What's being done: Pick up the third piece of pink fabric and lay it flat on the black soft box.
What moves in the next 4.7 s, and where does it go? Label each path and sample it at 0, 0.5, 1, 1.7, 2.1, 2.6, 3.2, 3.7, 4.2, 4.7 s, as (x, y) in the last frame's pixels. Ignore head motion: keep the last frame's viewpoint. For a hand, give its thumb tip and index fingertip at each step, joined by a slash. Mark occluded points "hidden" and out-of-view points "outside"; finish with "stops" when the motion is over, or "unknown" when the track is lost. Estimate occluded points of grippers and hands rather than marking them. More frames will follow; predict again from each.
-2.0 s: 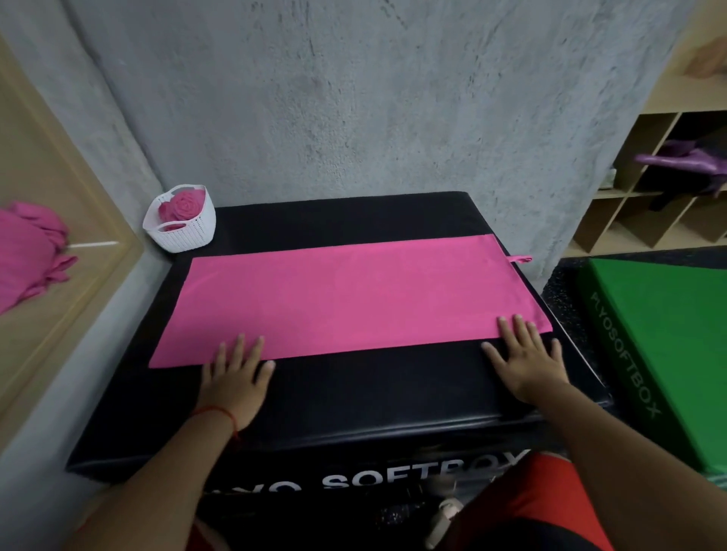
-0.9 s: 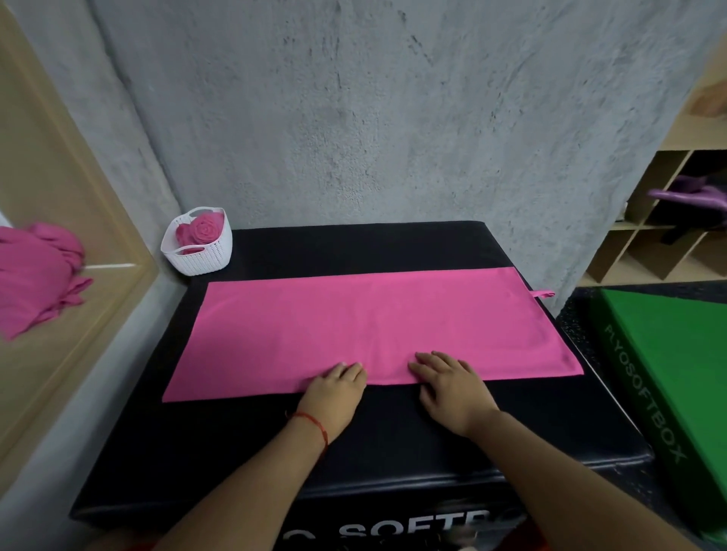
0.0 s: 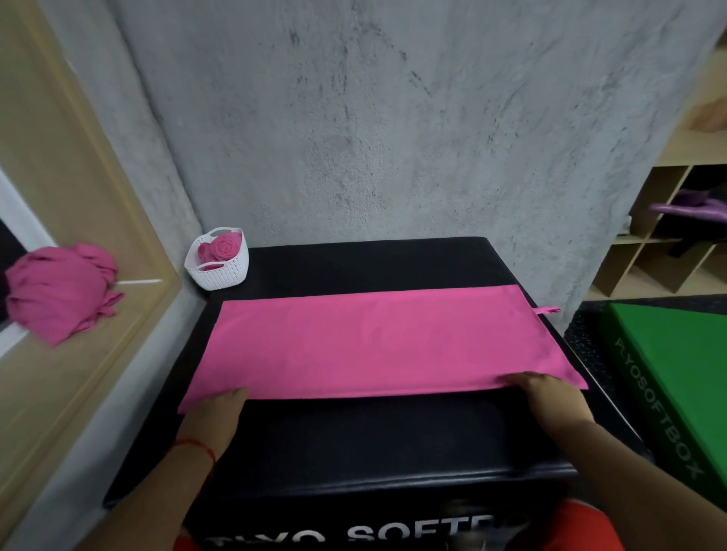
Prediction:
pink fabric towel with hanging loop: (377, 343) (364, 360) (365, 356) (364, 359) (356, 374) (357, 371) (385, 387) (386, 393) (383, 379) (384, 360)
left hand: (233, 414)/(242, 414) (226, 433)/(258, 397) (308, 416)/(333, 367) (293, 422)/(327, 386) (294, 448)/(323, 414) (240, 472)/(273, 440) (172, 481)/(208, 422) (146, 470)/(186, 431) (175, 410)/(184, 410) (175, 354)/(179, 349)
right hand: (526, 391)/(498, 375) (547, 420)/(518, 382) (472, 414)/(439, 362) (472, 430)/(443, 380) (462, 445)/(450, 405) (490, 419)/(461, 385) (581, 475)/(553, 437) (626, 456)/(593, 437) (613, 392)/(608, 391) (598, 335)/(595, 334)

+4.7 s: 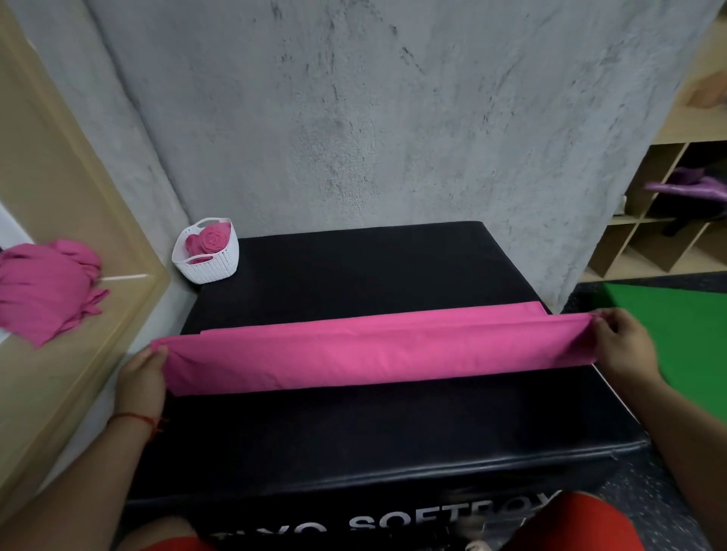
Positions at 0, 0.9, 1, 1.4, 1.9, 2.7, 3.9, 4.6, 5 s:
pink fabric towel with hanging loop: (381, 351) (376, 344) (377, 341) (377, 341) (378, 341) (375, 342) (375, 346) (372, 346) (374, 335)
left hand: (165, 352)/(169, 346) (204, 333)/(201, 339) (203, 333)/(202, 338) (205, 333)/(205, 337) (203, 328)/(198, 336) (323, 325)/(326, 313) (377, 330)/(363, 321) (276, 315)/(256, 331) (266, 307)/(237, 318)
right hand: (596, 320)/(593, 319) (543, 307)/(542, 308) (543, 299)/(541, 299) (533, 301)/(533, 303) (534, 303)/(539, 308) (421, 315)/(423, 307) (379, 330)/(381, 318) (466, 305)/(492, 312) (485, 293)/(509, 304)

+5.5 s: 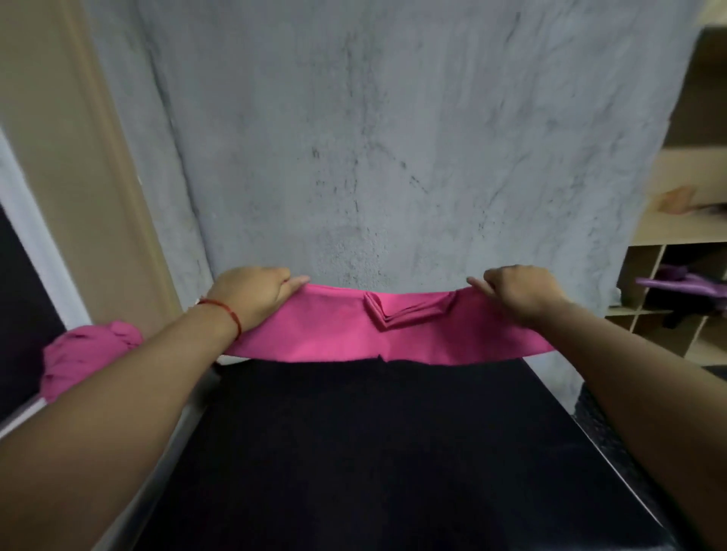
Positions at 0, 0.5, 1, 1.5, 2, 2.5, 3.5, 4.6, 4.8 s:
pink fabric towel with hanging loop: (384, 329) (375, 355) (383, 344) (386, 459) (386, 439) stops
left hand: (307, 282)/(278, 295) (245, 265)/(225, 282) (183, 302)/(195, 301) (221, 412)/(224, 415) (267, 396)/(251, 413) (375, 431)/(373, 408) (240, 427)/(227, 410) (364, 471)/(364, 443) (362, 469)/(363, 443)
right hand: (469, 280)/(499, 297) (551, 244)/(576, 274) (588, 270)/(615, 301) (551, 376)/(577, 406) (510, 381)/(528, 397) (376, 429)/(376, 407) (517, 418)/(522, 395) (562, 429)/(566, 443) (558, 442)/(563, 440)

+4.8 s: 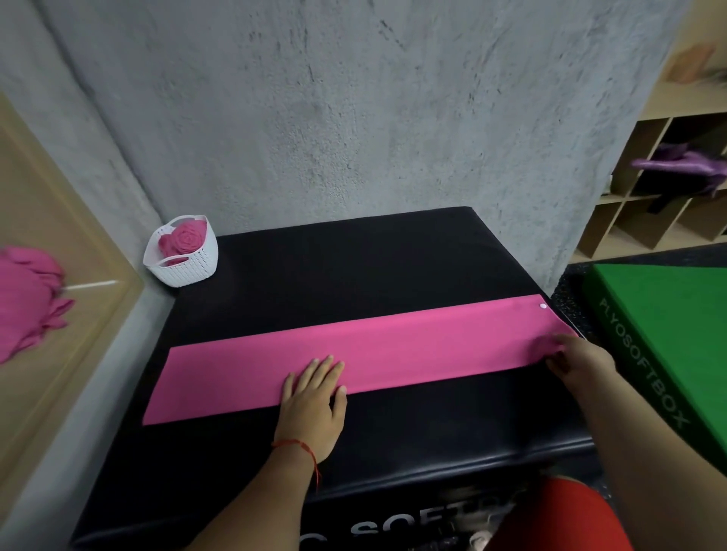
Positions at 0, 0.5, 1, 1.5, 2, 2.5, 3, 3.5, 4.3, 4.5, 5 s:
pink fabric towel with hanging loop: (363, 354) (356, 355) (339, 359) (329, 362) (325, 348) (344, 328) (341, 317) (339, 319) (344, 319) stops
left hand: (340, 384)/(339, 358) (337, 384)/(338, 357) (337, 384)/(338, 360) (301, 358)/(304, 339) (283, 354)/(271, 346) (313, 349)/(298, 337) (317, 411)/(312, 410) (285, 449)/(309, 426) (313, 417)/(317, 410) (316, 420)/(319, 415) (319, 422)/(321, 419)
right hand: (546, 338)/(552, 335) (518, 295)/(515, 286) (383, 362)/(387, 370) (444, 331)/(452, 336) (397, 217)/(387, 208) (376, 264)/(382, 246) (368, 404)/(366, 374) (366, 428)/(362, 409) (375, 412)/(367, 406) (381, 431)/(384, 419) (372, 438)/(362, 411)

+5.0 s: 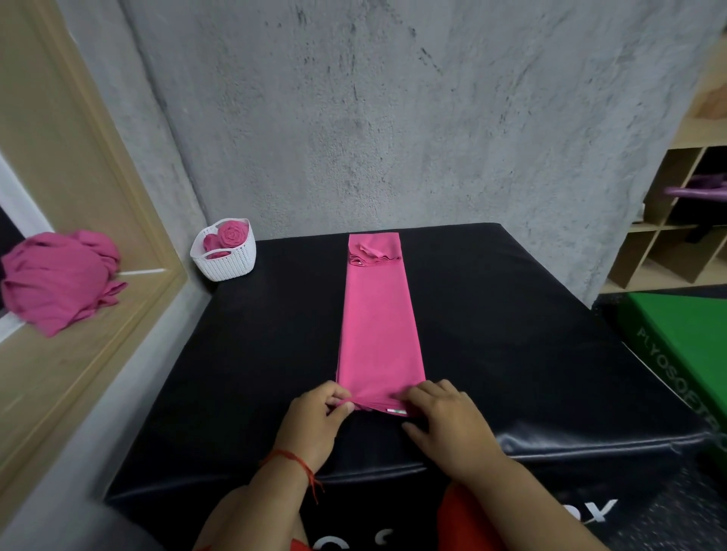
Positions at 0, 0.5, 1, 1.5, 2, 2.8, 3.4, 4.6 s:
left hand: (351, 404)/(353, 400) (347, 390)/(349, 394) (333, 405)/(359, 403) (355, 397)/(358, 394) (354, 387)/(348, 402) (358, 402)/(369, 394) (349, 382)/(343, 385) (351, 382)/(350, 373)
right hand: (405, 422)/(395, 396) (403, 397)/(388, 390) (433, 412)/(404, 399) (413, 402)/(407, 392) (419, 387)/(414, 386) (424, 390)/(411, 387) (420, 389)/(424, 389) (415, 392)/(409, 376)

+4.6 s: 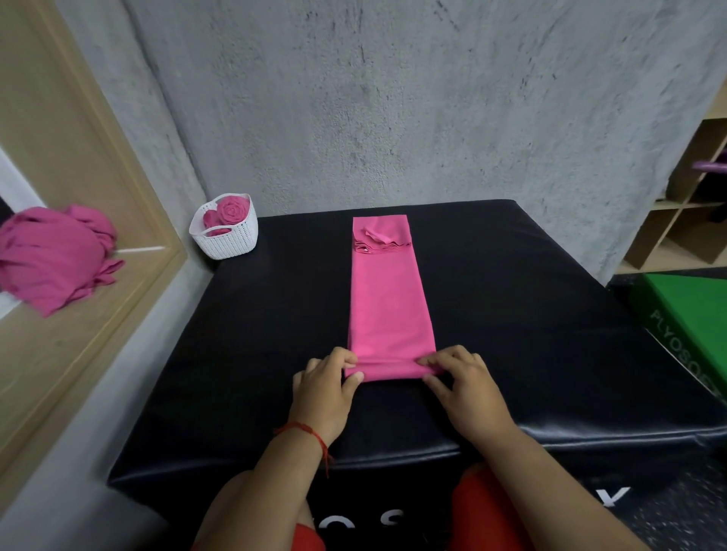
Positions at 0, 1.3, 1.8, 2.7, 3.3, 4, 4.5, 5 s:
pink fabric towel with hanging loop: (387, 299) (386, 289) (385, 284) stops
left hand: (357, 369)/(355, 359) (375, 355)/(365, 344) (368, 330)/(356, 328) (368, 334)/(363, 326) (361, 325)/(364, 317) (366, 326)/(354, 316) (363, 318)/(354, 320) (362, 344)/(360, 318)
right hand: (424, 379)/(418, 363) (423, 346)/(411, 346) (413, 338)/(427, 335) (412, 338)/(415, 326) (409, 324)/(424, 324) (419, 307)/(420, 318) (414, 310)/(431, 322) (417, 309)/(431, 324)

